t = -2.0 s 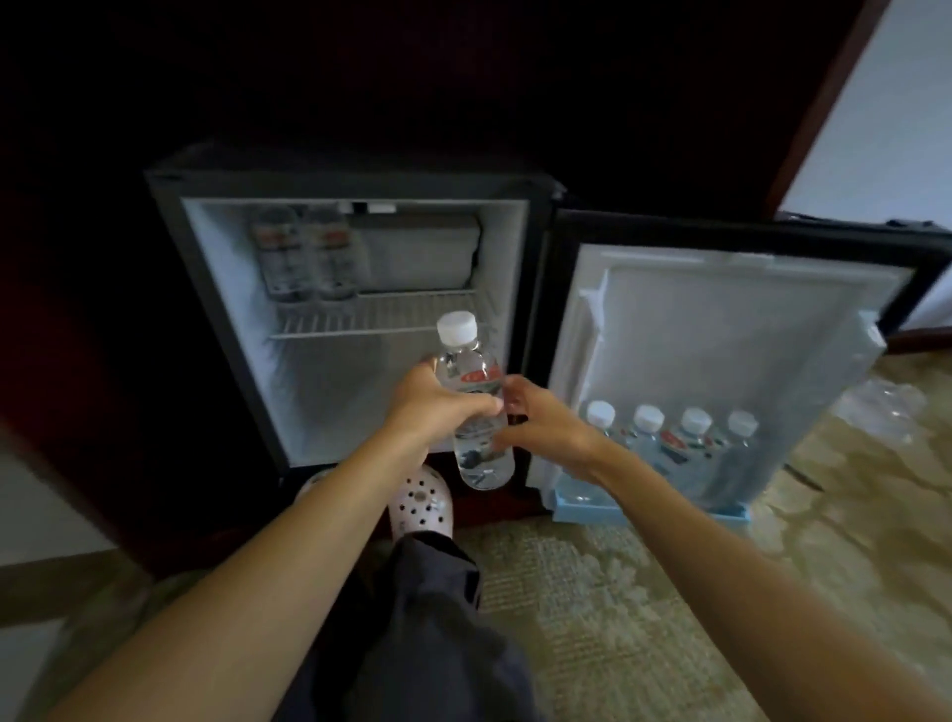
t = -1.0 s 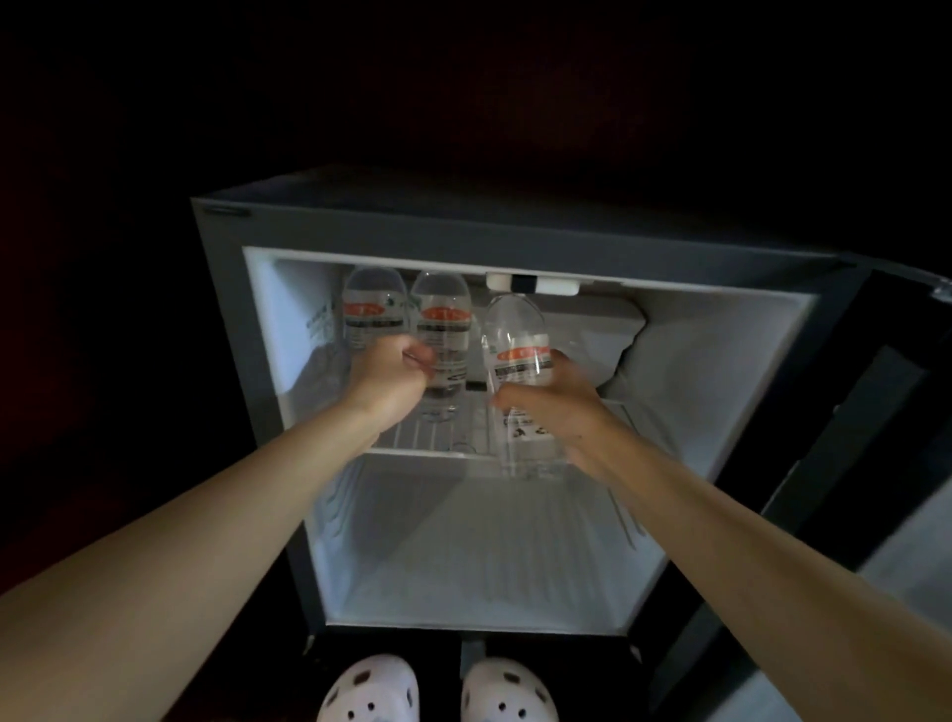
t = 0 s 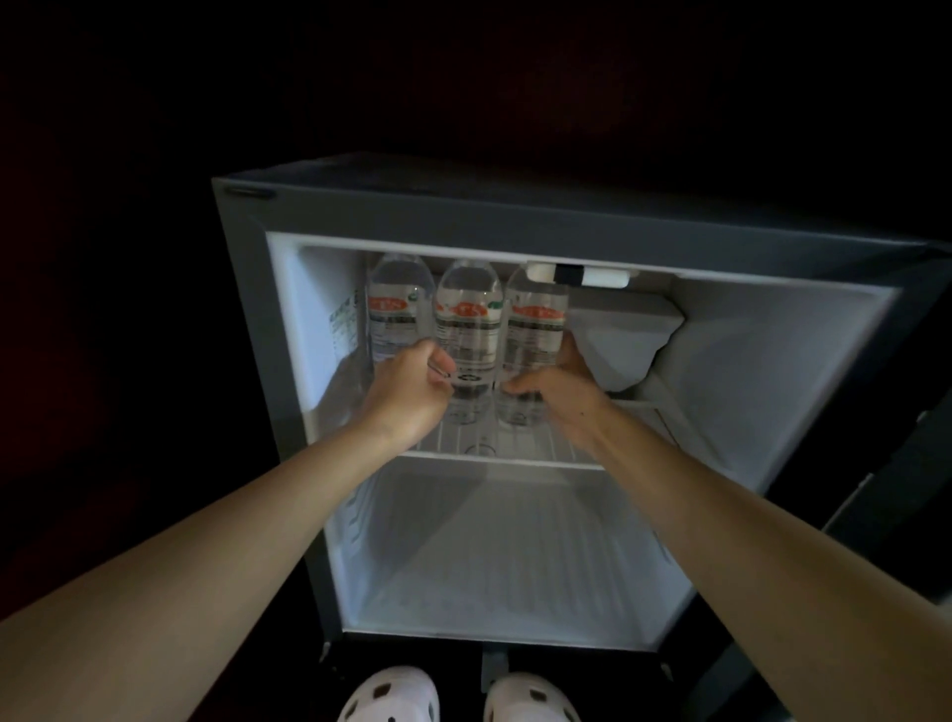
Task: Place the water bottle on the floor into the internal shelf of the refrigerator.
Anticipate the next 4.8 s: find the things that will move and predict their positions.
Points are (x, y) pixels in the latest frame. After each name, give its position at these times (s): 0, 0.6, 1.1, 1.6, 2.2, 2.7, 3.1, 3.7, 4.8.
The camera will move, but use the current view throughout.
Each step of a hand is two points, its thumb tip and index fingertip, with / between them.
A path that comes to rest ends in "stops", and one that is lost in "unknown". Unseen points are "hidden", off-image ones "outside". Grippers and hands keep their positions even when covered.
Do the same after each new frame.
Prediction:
left hand: (441, 384)/(457, 373) (454, 396)/(484, 394) (836, 552)/outside unknown
right hand: (497, 392)/(503, 342) (517, 425)/(518, 372) outside/(948, 641) unknown

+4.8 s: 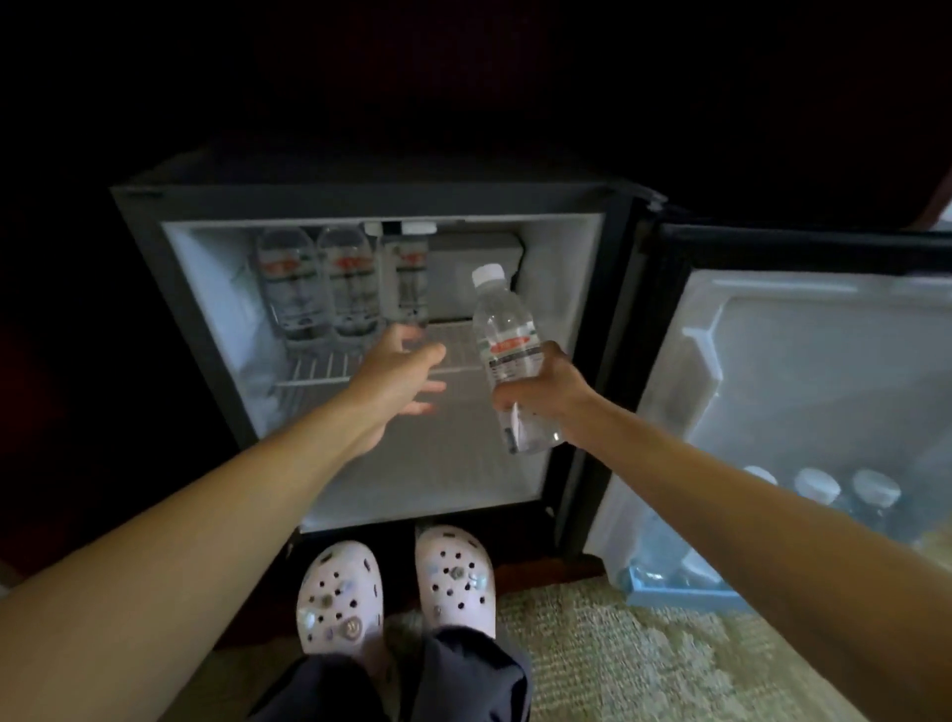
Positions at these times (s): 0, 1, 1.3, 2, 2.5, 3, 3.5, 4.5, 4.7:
clear water bottle with white cap: (513, 360) (449, 280) stops
left hand: (443, 342)/(431, 331) (379, 321)/(383, 291) (380, 320)/(384, 291) (424, 350)/(424, 313) outside unknown
right hand: (490, 401)/(501, 369) (433, 312)/(444, 273) (437, 321)/(446, 280) (497, 348)/(503, 305) outside unknown

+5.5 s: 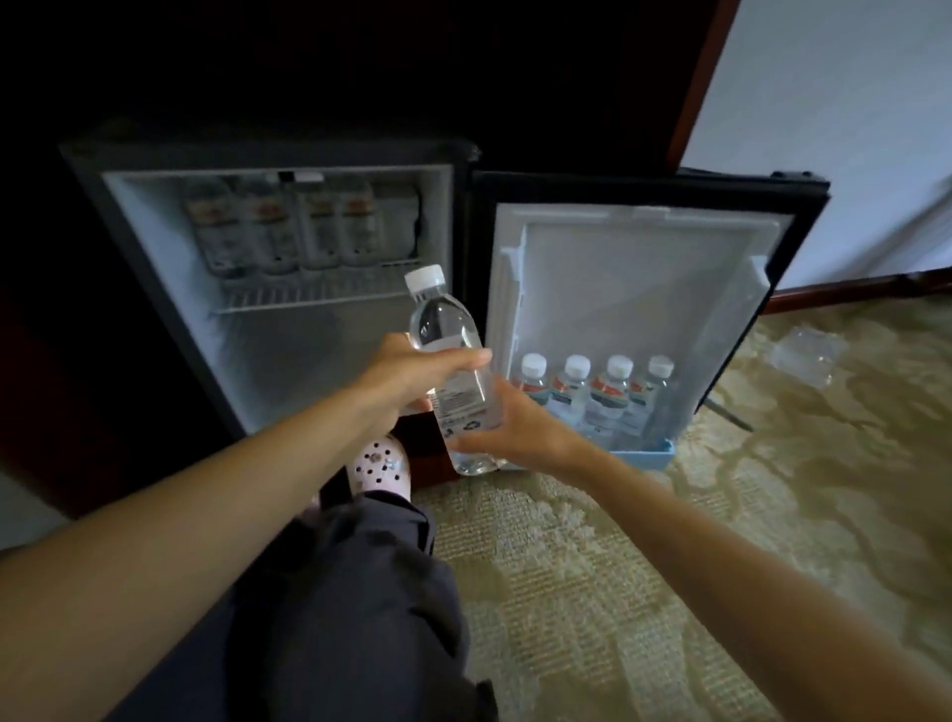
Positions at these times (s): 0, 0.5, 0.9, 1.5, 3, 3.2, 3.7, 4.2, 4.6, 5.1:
clear water bottle with white cap: (454, 372) (389, 257) (399, 225) (391, 220) hidden hidden hidden hidden hidden (398, 223)
clear water bottle with white cap: outside outside outside outside outside outside outside outside outside (596, 500)
left hand: (492, 352)/(472, 356) (359, 255)/(367, 258) (313, 245)/(328, 251) (326, 251)/(334, 262) outside outside outside outside outside (577, 515)/(582, 462)
right hand: (446, 443)/(458, 394) (368, 295)/(384, 286) (380, 257)/(413, 243) (374, 255)/(372, 231) outside outside outside outside outside (595, 448)/(610, 404)

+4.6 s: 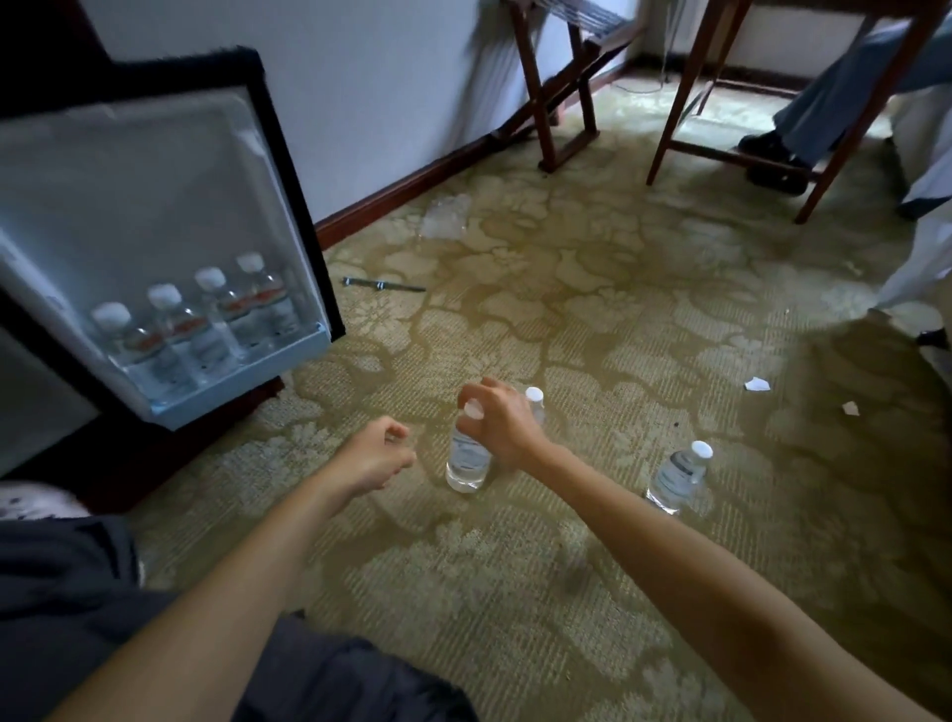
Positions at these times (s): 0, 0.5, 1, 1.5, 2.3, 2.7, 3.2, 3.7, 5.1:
clear water bottle with white cap: (470, 447) (118, 379) outside outside outside outside stops
clear water bottle with white cap: (533, 405) (533, 405) hidden hidden hidden hidden hidden hidden (514, 421)
left hand: (413, 453)/(411, 432) (130, 404)/(123, 362) outside outside outside outside outside outside (437, 436)/(446, 428)
right hand: (462, 417)/(463, 408) (64, 335)/(72, 294) outside outside outside outside outside outside (531, 417)/(518, 396)

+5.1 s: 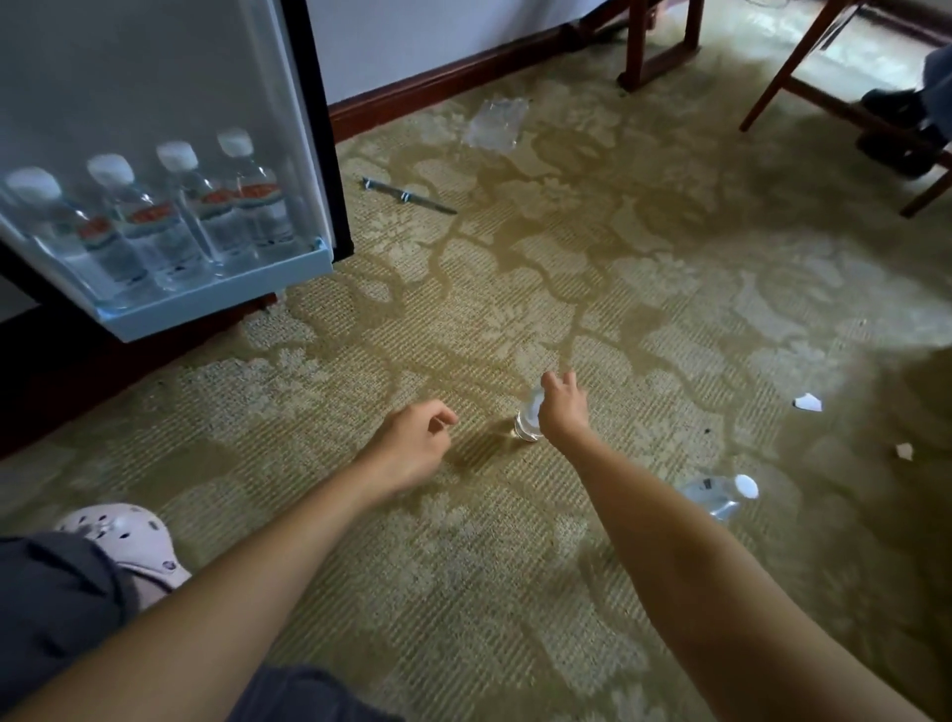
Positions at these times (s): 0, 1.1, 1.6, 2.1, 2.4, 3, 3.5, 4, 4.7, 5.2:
clear water bottle with white cap: (535, 409) outside outside outside outside outside outside outside stops
left hand: (442, 427)/(455, 416) outside outside outside outside outside outside outside outside (541, 521)/(561, 544)
right hand: (556, 407)/(545, 376) outside outside outside outside outside outside outside (105, 315)/(99, 294) (587, 529)/(587, 510)

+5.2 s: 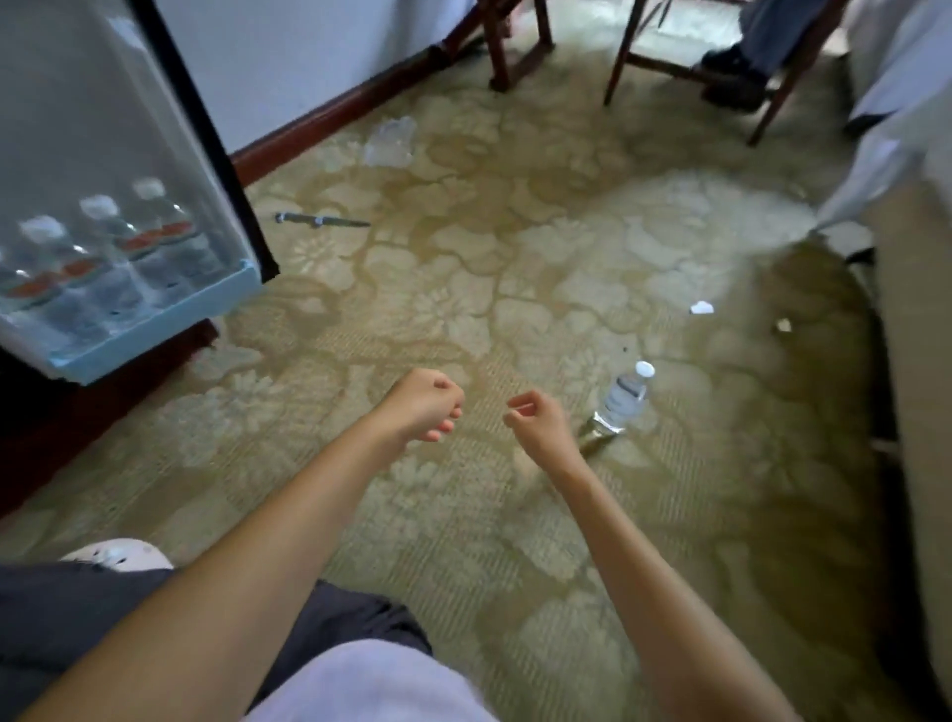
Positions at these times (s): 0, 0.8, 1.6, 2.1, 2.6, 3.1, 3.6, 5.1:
clear water bottle with white cap: (622, 399) (621, 404) (270, 381) outside outside outside outside outside
left hand: (454, 398)/(467, 402) (531, 418)/(543, 424) (279, 425)/(265, 391) outside outside outside outside unknown
right hand: (508, 416)/(508, 406) (635, 402)/(624, 363) (279, 371)/(283, 355) outside outside outside outside unknown

